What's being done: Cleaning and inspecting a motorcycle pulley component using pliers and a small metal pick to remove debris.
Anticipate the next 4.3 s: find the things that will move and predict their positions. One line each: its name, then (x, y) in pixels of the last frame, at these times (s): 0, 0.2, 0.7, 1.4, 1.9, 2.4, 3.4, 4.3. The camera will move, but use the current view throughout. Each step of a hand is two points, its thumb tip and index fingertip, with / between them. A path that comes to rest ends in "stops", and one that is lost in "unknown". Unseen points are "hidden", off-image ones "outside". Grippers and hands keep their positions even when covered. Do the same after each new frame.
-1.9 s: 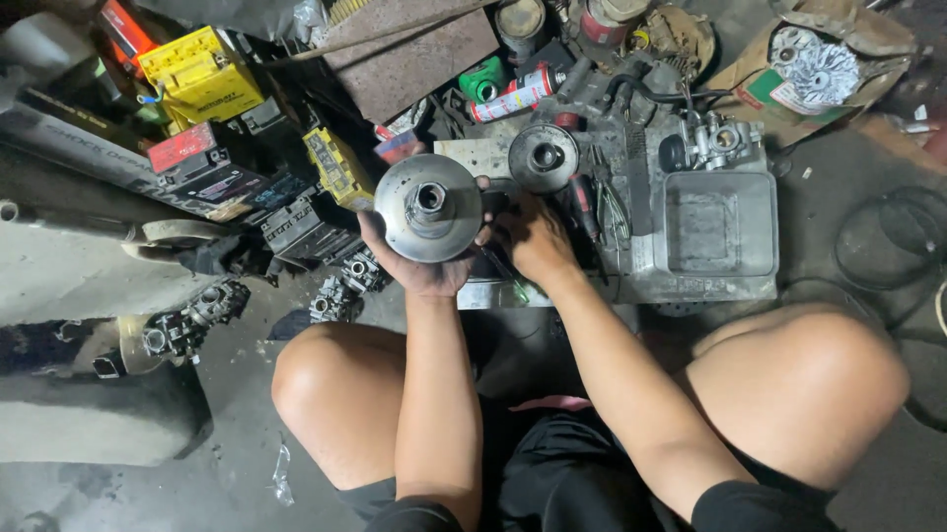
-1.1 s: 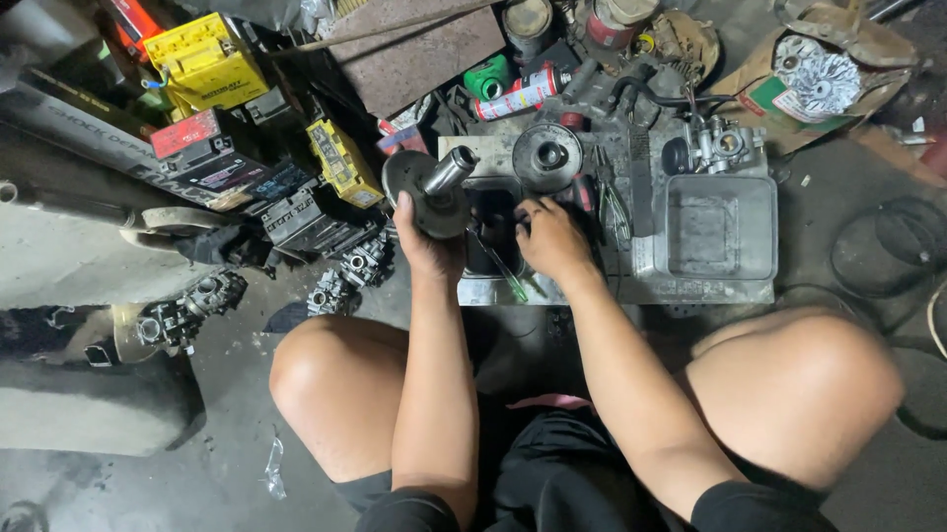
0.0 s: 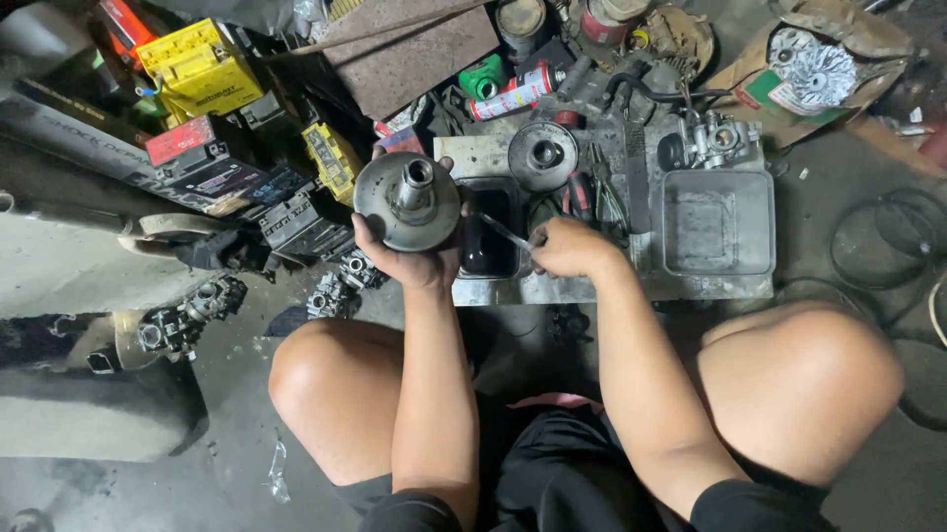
steel pulley disc with shaft: (407, 201) (413, 200) (418, 200) (424, 200) (417, 202) (442, 207) (467, 222) (493, 244)
small wire brush with green handle: (512, 236) (515, 224) (516, 228) (513, 227) (529, 207) (517, 186) (534, 207) (543, 219)
left hand: (347, 212)/(376, 147) (352, 215)/(380, 153) (364, 210)/(404, 162) (363, 208)/(414, 161) (351, 205)/(410, 155) (375, 191)/(444, 149) (380, 197)/(490, 169) (443, 190)/(517, 209)
right hand: (536, 253)/(534, 256) (538, 245)/(542, 245) (533, 247)/(544, 249) (528, 250)/(532, 240) (551, 207)/(561, 215) (552, 191)/(554, 196) (564, 208)/(568, 208) (568, 212)/(575, 206)

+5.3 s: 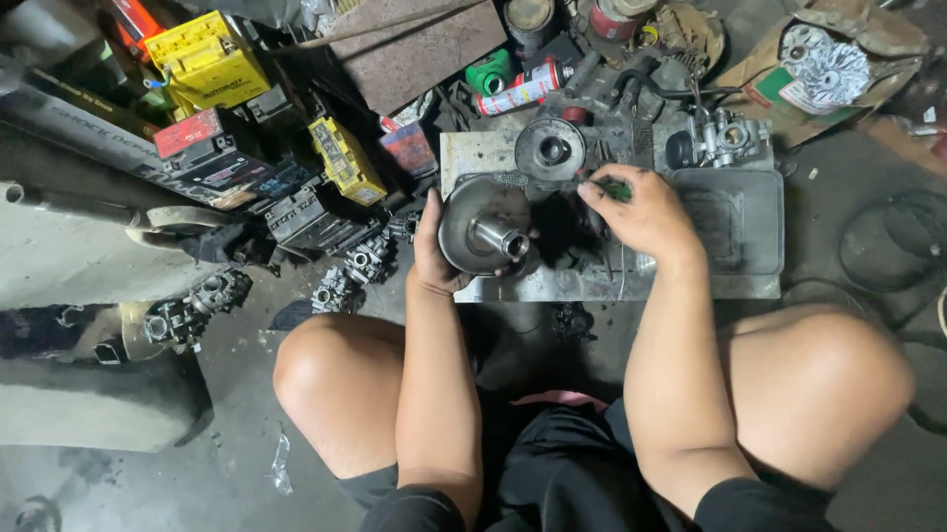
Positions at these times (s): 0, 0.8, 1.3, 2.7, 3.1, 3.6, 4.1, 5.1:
steel pulley disc with shaft: (485, 226) (466, 214) (462, 204) (485, 217) (485, 217) (491, 205) (517, 209) (473, 192)
small wire brush with green handle: (559, 186) (542, 211) (529, 219) (538, 184) (530, 206) (552, 166) (536, 159) (535, 212)
left hand: (426, 180)/(509, 194) (388, 195)/(484, 159) (384, 186)/(470, 158) (421, 195)/(495, 183) (428, 188)/(497, 169) (503, 204)/(472, 144) (555, 249)/(505, 143) (477, 197)/(428, 134)
right hand: (585, 196)/(590, 194) (579, 215)/(577, 210) (561, 222)/(560, 218) (564, 191)/(559, 189) (560, 212)/(555, 210) (572, 188)/(573, 187) (559, 183)/(556, 187) (542, 229)/(542, 224)

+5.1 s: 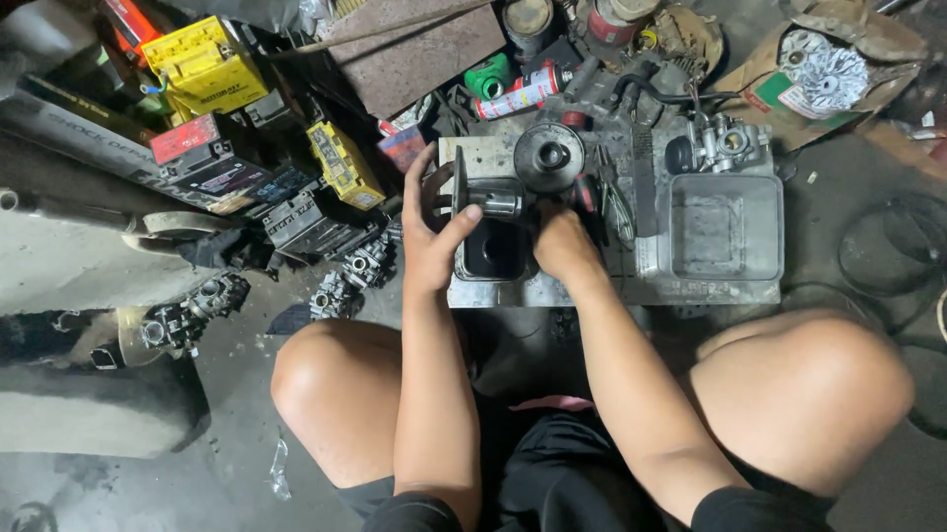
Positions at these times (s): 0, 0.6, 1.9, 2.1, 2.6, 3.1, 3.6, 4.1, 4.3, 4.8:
steel pulley disc with shaft: (471, 198) (467, 196) (483, 211) (494, 218) (493, 221) (488, 217) (499, 219) (502, 204) (495, 210) (485, 208)
small wire brush with green handle: (533, 216) (544, 205) (520, 191) (517, 207) (523, 207) (552, 167) (544, 167) (562, 157) (544, 164) (528, 192)
left hand: (475, 204)/(425, 140) (459, 210)/(429, 140) (436, 208)/(468, 151) (446, 215)/(474, 149) (461, 219)/(469, 153) (444, 218)/(469, 148) (491, 258)/(473, 147) (496, 267)/(464, 143) (510, 252)/(463, 146) (497, 227)/(440, 143)
right hand: (540, 233)/(540, 228) (560, 216)/(556, 208) (547, 197)/(548, 199) (546, 205)/(548, 203) (553, 208)/(556, 205) (577, 184)/(579, 190) (523, 221)/(540, 216) (531, 218)/(561, 207) (521, 222)/(550, 210) (558, 191)/(560, 203)

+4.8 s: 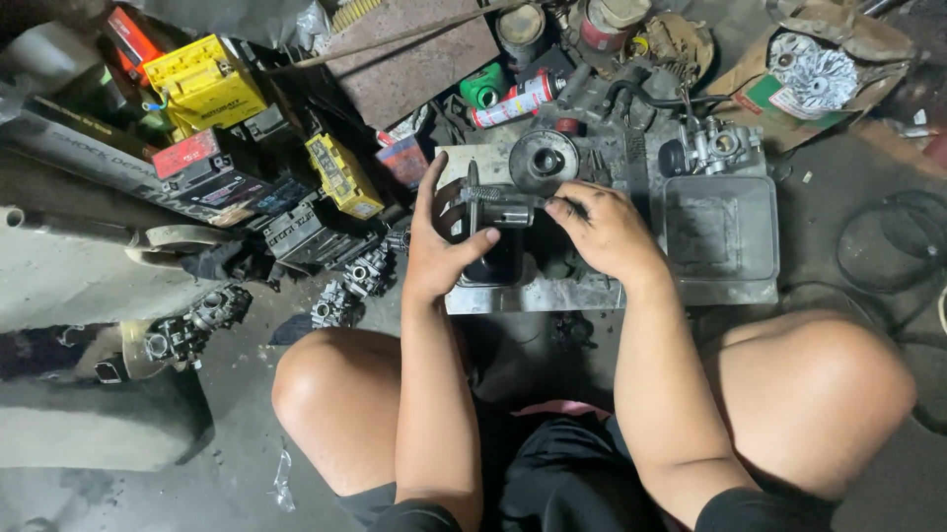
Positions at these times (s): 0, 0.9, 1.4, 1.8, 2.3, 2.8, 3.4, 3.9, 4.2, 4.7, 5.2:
steel pulley disc with shaft: (481, 214) (495, 222) (492, 223) (498, 220) (500, 208) (487, 217) (498, 222) (500, 226) (498, 225) (506, 223) (502, 202)
small wire brush with green handle: (522, 198) (540, 182) (538, 182) (561, 158) (588, 175) (544, 174) (544, 194) (543, 195) (542, 203) (566, 177) (563, 158)
left hand: (493, 232)/(435, 152) (508, 262)/(449, 152) (499, 258)/(439, 146) (513, 263)/(458, 153) (519, 272)/(471, 149) (502, 247)/(463, 157) (512, 264)/(476, 158) (511, 272)/(481, 159) (513, 274)/(463, 156) (526, 278)/(480, 157) (520, 252)/(463, 146)
right hand: (552, 196)/(555, 208) (566, 184)/(572, 216) (561, 187)/(566, 222) (541, 206)/(558, 216) (540, 213)/(577, 213) (527, 226)/(555, 213) (568, 196)/(571, 215) (573, 199)/(572, 216) (577, 209)/(576, 233) (558, 180)/(556, 213) (539, 195)/(538, 185)

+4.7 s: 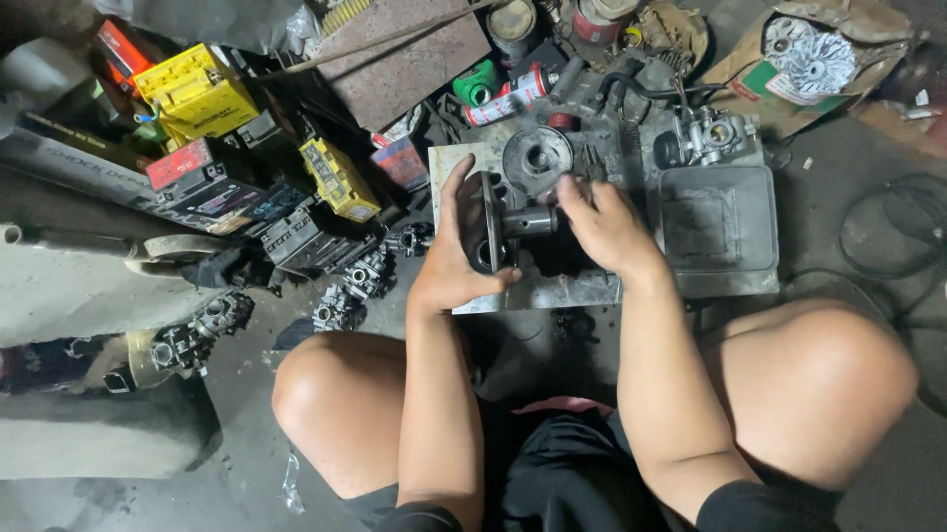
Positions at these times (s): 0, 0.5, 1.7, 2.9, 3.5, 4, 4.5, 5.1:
steel pulley disc with shaft: (497, 223) (493, 202) (487, 211) (477, 223) (458, 225) (456, 229) (453, 218) (441, 209)
small wire brush with green handle: (556, 174) (553, 156) (532, 186) (519, 214) (532, 215) (547, 205) (528, 231) (520, 238)
left hand: (519, 278)/(468, 158) (511, 253)/(452, 147) (501, 260)/(453, 171) (421, 223)/(481, 201) (388, 211)/(462, 182) (387, 206)/(452, 189) (387, 195)/(452, 180) (376, 199)/(429, 171)
right hand: (548, 178)/(549, 211) (530, 194)/(528, 184) (564, 189)/(556, 192) (541, 215)/(536, 221) (560, 212)/(555, 216) (569, 205)/(563, 208) (552, 225)/(548, 223) (537, 234)/(535, 233)

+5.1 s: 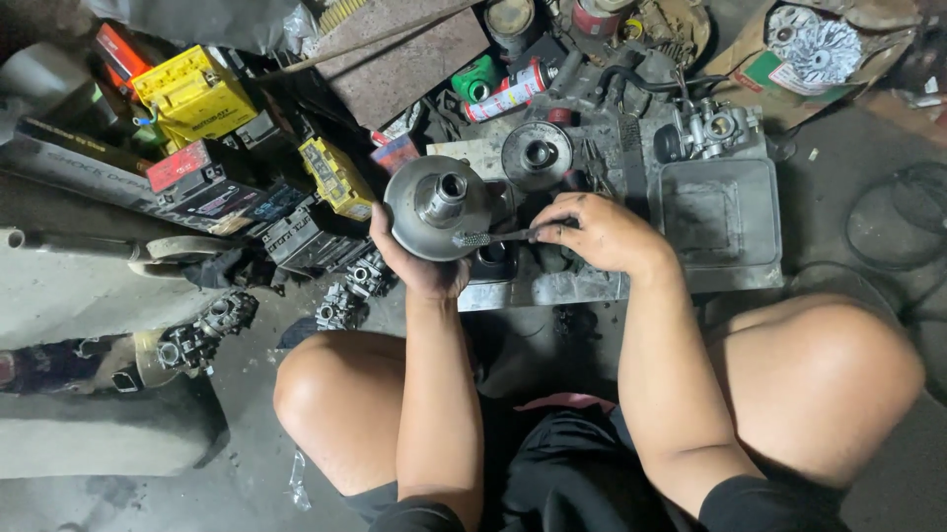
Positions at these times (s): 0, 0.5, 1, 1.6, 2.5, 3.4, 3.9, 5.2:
steel pulley disc with shaft: (436, 207) (433, 207) (435, 208) (454, 198) (448, 189) (451, 196) (432, 195) (428, 194)
small wire brush with green handle: (516, 235) (514, 232) (542, 188) (514, 218) (532, 184) (538, 164) (524, 187) (515, 184)
left hand: (370, 198)/(423, 169) (373, 202)/(423, 169) (374, 206)/(420, 171) (439, 187)/(437, 176) (494, 210)/(400, 160) (476, 222)/(413, 161) (450, 213)/(392, 163) (452, 212)/(381, 162)
right hand: (533, 231)/(532, 230) (535, 233)/(532, 231) (566, 197)/(561, 197) (529, 225)/(523, 232) (556, 205)/(549, 206) (558, 194)/(550, 193) (557, 210)/(548, 208) (542, 211)/(534, 214)

